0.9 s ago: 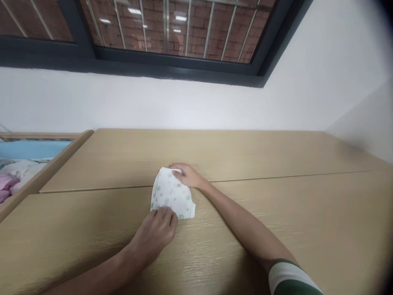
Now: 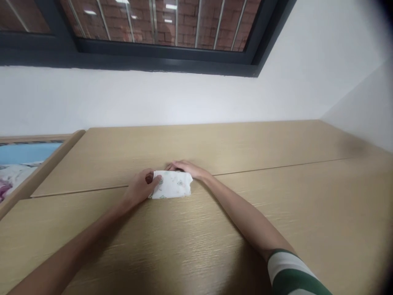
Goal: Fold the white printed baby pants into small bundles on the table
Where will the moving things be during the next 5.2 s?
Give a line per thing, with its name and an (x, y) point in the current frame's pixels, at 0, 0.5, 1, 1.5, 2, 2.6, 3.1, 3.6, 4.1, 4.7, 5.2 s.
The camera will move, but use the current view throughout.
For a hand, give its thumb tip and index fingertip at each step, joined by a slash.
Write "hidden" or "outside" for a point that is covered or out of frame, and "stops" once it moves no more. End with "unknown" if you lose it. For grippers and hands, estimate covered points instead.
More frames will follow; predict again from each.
left hand: (160, 176)/(154, 181) (154, 175)/(152, 173) (154, 176)/(152, 172) (155, 175)/(158, 170) stops
right hand: (170, 161)/(167, 174) (170, 172)/(167, 171) (169, 167)/(173, 173) stops

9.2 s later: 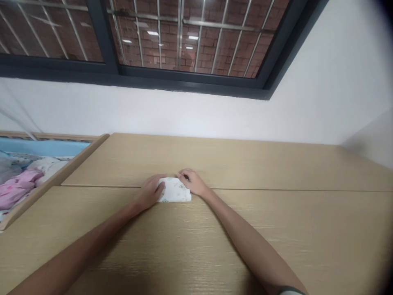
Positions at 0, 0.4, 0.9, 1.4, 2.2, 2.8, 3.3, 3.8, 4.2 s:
white printed baby pants: (174, 190) (174, 190) (173, 188) (171, 186) (169, 186) (172, 181) (179, 197) (178, 194) (177, 189)
left hand: (164, 182)/(167, 178) (164, 182)/(166, 178) (162, 179)/(163, 177) (162, 182)/(162, 173) (171, 199)/(159, 174) (163, 185)/(167, 182) (171, 200)/(170, 182) (189, 225)/(191, 202) (189, 231)/(189, 212)
right hand: (178, 174)/(182, 181) (178, 174)/(183, 182) (179, 175)/(179, 179) (177, 180)/(176, 176) (172, 192)/(174, 173) (182, 187)/(173, 175) (180, 177)/(181, 169) (172, 182)/(169, 171) (165, 200)/(158, 191)

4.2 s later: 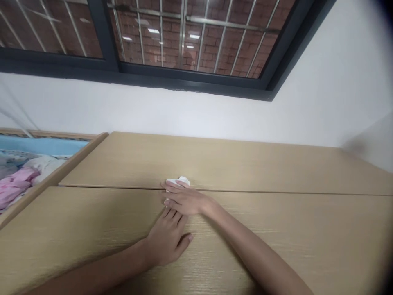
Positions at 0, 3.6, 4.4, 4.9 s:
white printed baby pants: (177, 190) (157, 264) (161, 245) (163, 244)
left hand: (190, 234)/(190, 214) (133, 186)/(123, 195) (144, 182)/(143, 182) (143, 181)/(144, 183)
right hand: (165, 202)/(158, 193) (183, 184)/(183, 184) (189, 179)/(187, 176) (193, 180)/(189, 175)

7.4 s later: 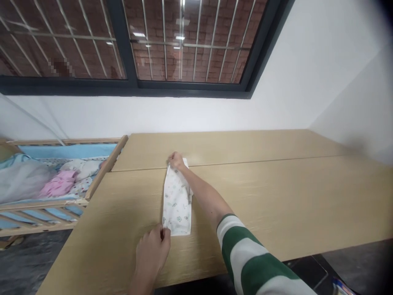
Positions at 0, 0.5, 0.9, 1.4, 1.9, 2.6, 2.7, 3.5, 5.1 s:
white printed baby pants: (177, 198) (177, 192) (177, 198) (192, 208) (211, 225) (224, 236) (219, 227) (208, 213) (201, 210)
left hand: (164, 231)/(165, 241) (182, 249)/(176, 237) (184, 247)/(178, 229) (207, 257)/(202, 247) (208, 280)/(220, 273) (216, 259)/(206, 241) (209, 236)/(197, 219) (220, 248)/(212, 234) (199, 206)/(187, 192)
right hand: (170, 159)/(170, 157) (162, 239)/(148, 225) (170, 167)/(167, 160) (178, 174)/(173, 166) (205, 198)/(197, 192) (243, 247)/(236, 242) (232, 221)/(227, 217) (201, 234)/(188, 222) (210, 203)/(206, 189)

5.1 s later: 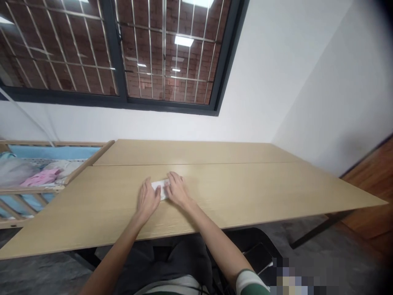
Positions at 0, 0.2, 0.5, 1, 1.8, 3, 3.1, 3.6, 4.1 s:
left hand: (159, 185)/(152, 176) (172, 186)/(167, 176) (168, 194)/(160, 183) (161, 191)/(163, 186) (157, 187)/(154, 186) (161, 175)/(157, 179) stops
right hand: (168, 183)/(167, 173) (163, 193)/(160, 179) (173, 185)/(173, 177) (173, 191)/(169, 180) (169, 169)/(169, 170) (165, 174)/(162, 173) stops

